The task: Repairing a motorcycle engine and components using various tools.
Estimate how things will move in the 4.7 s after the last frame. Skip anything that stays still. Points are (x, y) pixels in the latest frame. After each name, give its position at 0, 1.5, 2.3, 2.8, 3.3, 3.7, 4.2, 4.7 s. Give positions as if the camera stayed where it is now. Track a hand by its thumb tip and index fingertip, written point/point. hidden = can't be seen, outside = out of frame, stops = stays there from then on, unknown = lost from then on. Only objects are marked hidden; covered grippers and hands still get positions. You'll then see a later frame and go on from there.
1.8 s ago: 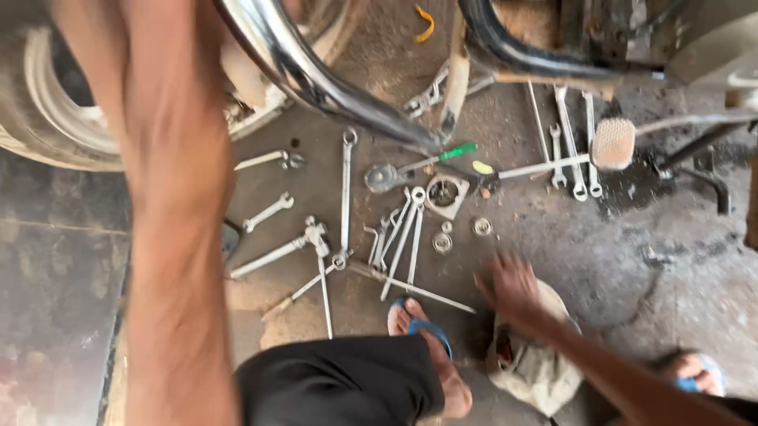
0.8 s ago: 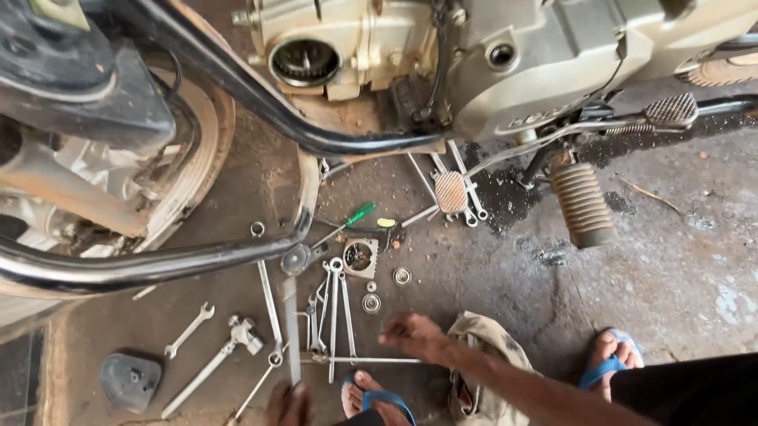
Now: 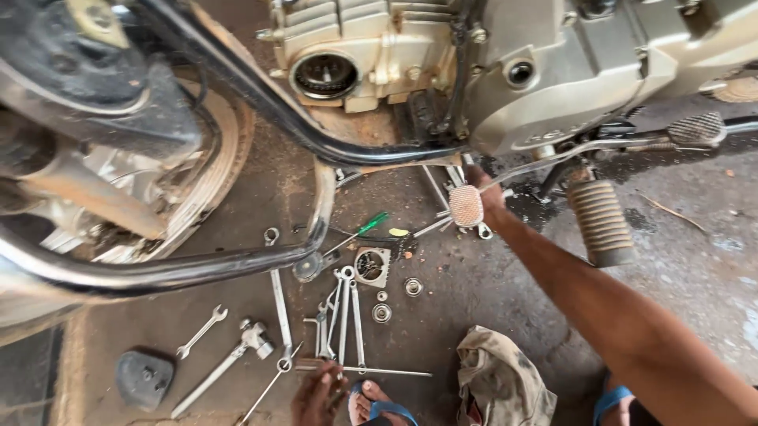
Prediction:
beige cloth rag: (502, 381) (505, 407) (269, 329) (325, 334) (367, 338) (394, 341) (496, 317) (510, 296)
round motorcycle horn with bracket: (309, 266) (309, 266) (309, 266) (309, 266) (309, 266) (309, 266) (309, 266) (285, 257)
long steel spanner: (459, 180) (435, 194) stops
left hand: (325, 375)/(328, 362) (236, 335)/(240, 298) (273, 333)/(194, 308) unknown
right hand: (463, 185)/(462, 176) (478, 381)/(477, 354) (353, 320)/(330, 325) (418, 359)/(422, 352) (435, 341)/(434, 342) (391, 287)/(376, 289) (503, 269)/(490, 273) (512, 258)/(503, 260)

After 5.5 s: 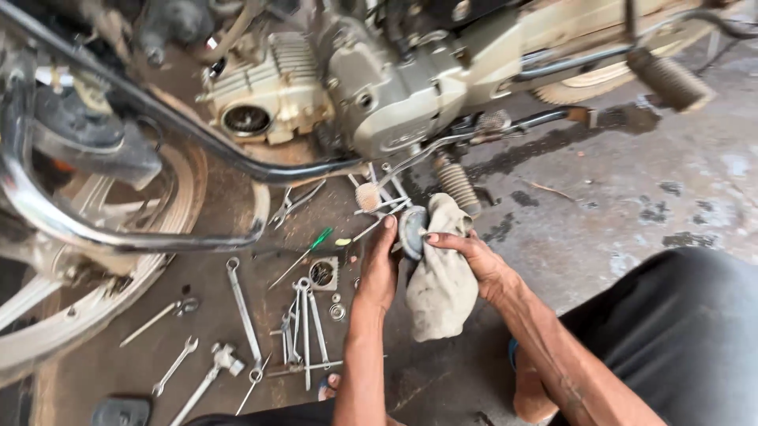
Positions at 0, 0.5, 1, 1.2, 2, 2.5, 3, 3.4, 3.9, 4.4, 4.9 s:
beige cloth rag: (442, 275) (497, 259) (444, 248) (454, 232) (416, 207) (429, 223) (491, 207) (408, 239) (417, 260) (390, 212) (418, 220)
round motorcycle horn with bracket: (413, 232) (423, 234) (425, 242) (425, 245) (427, 256) (425, 251) (400, 210) (367, 205) (374, 211) (379, 214) (383, 216)
left hand: (385, 221)/(404, 215) (376, 209)/(431, 209) (429, 226)/(443, 214) (423, 223)/(443, 209) (397, 204)/(424, 193) (401, 210)/(412, 198) (365, 187)/(413, 193) (338, 192)/(394, 194) (343, 196)/(390, 198) (375, 204)/(396, 196) (374, 192)/(413, 183)
right hand: (432, 239)/(425, 237) (524, 198)/(510, 200) (491, 255)/(492, 221) (431, 204)/(441, 189) (434, 211)/(436, 180) (437, 241)/(429, 202) (490, 184)/(492, 160) (435, 264)/(417, 227) (437, 283)/(413, 247) (403, 234)/(383, 198) (409, 272)/(419, 185)

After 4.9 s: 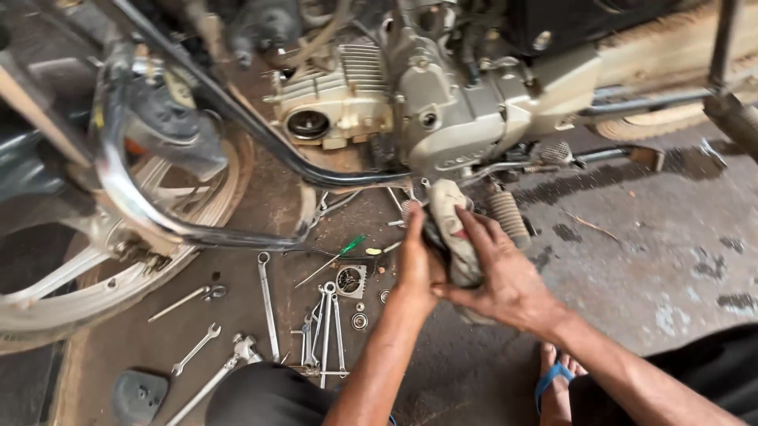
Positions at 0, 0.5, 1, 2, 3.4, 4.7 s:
beige cloth rag: (456, 243) (485, 282) (472, 295) (447, 244) (446, 216) (464, 265)
round motorcycle horn with bracket: (431, 237) (458, 226) (455, 226) (422, 229) (420, 227) (402, 219)
left hand: (412, 208)/(451, 203) (441, 215)/(444, 207) (425, 213)/(450, 204) (402, 208)/(414, 193) (393, 199)/(406, 180) (367, 202)/(407, 188)
right hand: (440, 293)/(461, 207) (476, 271)/(471, 223) (454, 263)/(467, 218) (423, 209)/(434, 182) (446, 227)/(444, 196) (471, 233)/(456, 213)

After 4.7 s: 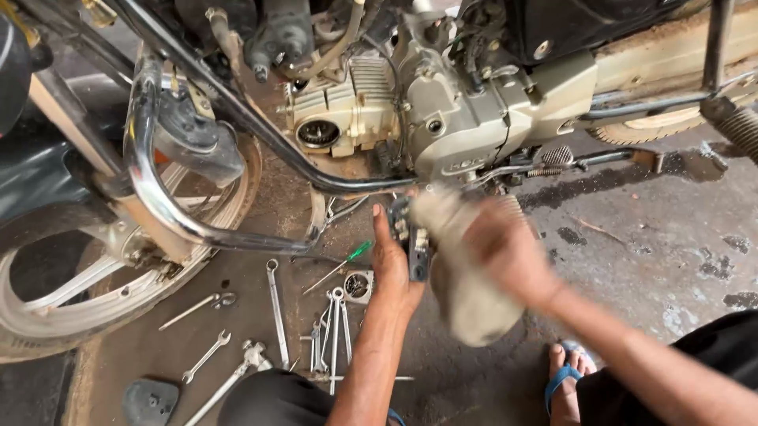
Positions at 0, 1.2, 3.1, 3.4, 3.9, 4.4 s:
beige cloth rag: (468, 272) (449, 345) (419, 236) (477, 270) (494, 281) (503, 261)
round motorcycle horn with bracket: (406, 227) (390, 235) hidden (425, 242) (431, 249) (431, 252)
left hand: (372, 211)/(410, 198) (366, 212)/(390, 201) (390, 212)/(423, 205) (394, 210)/(437, 207) (392, 215)/(448, 218) (394, 226)/(458, 236)
right hand: (474, 240)/(459, 221) (466, 293)/(449, 265) (411, 264)/(411, 228) (461, 199)/(454, 192) (480, 187)/(469, 191) (494, 223)/(483, 199)

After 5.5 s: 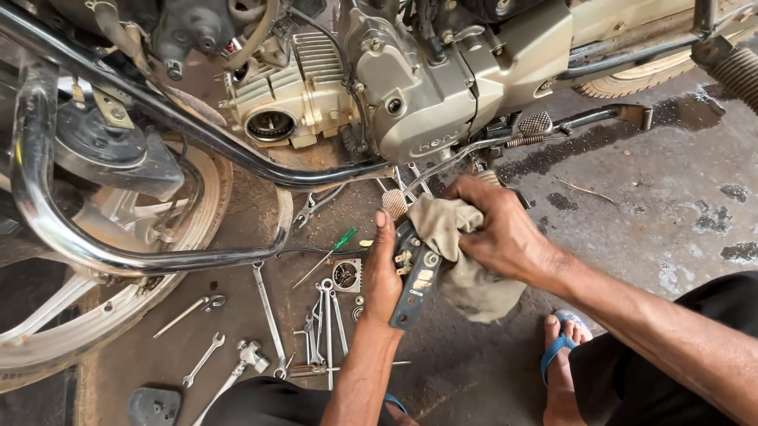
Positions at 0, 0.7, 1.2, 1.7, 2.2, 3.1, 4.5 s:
beige cloth rag: (468, 260) (457, 280) (442, 325) (443, 291) (466, 267) (434, 284) (512, 223)
round motorcycle horn with bracket: (418, 253) (386, 236) (387, 239) (389, 236) (385, 240) (401, 239) (406, 246)
left hand: (375, 217)/(422, 210) (330, 212)/(395, 199) (332, 220)/(395, 213) (339, 220)/(393, 215) (335, 220)/(384, 213) (371, 224)/(413, 221) (369, 213)/(419, 219)
right hand: (446, 229)/(448, 209) (469, 242)/(437, 188) (435, 291)/(416, 242) (441, 301)/(412, 253) (448, 302)/(416, 259) (439, 293)/(409, 235) (498, 189)/(478, 170)

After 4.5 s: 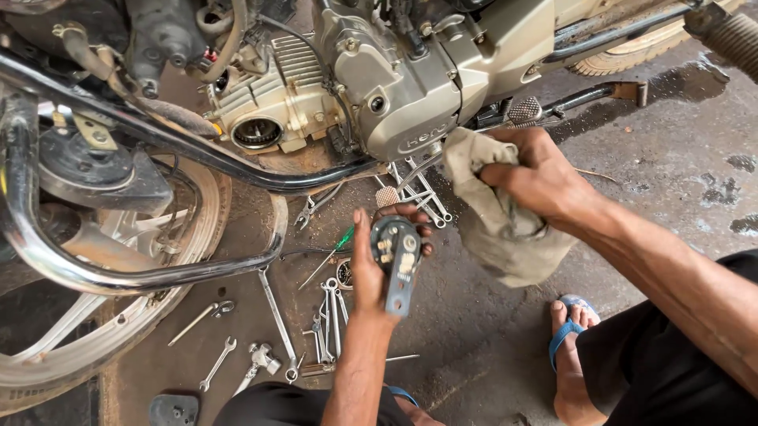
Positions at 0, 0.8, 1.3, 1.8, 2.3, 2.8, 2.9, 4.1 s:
beige cloth rag: (503, 213) (466, 264) (477, 233) (424, 239) (459, 214) (444, 236) (448, 239) (418, 230)
round motorcycle horn with bracket: (397, 244) (409, 213) (360, 227) (380, 226) (387, 240) (400, 227) (404, 231) (408, 236)
left hand: (357, 214)/(408, 215) (416, 230)/(407, 193) (306, 217)/(375, 200) (339, 216)/(387, 217) (322, 215)/(383, 201) (351, 219)/(399, 209) (353, 220)/(398, 217) (357, 213)/(410, 205)
right hand: (487, 179)/(465, 161) (442, 189)/(429, 195) (484, 162)/(465, 179) (412, 286)/(384, 249) (451, 187)/(437, 154) (424, 268)/(393, 234) (430, 273)/(397, 238) (430, 254)/(396, 236)

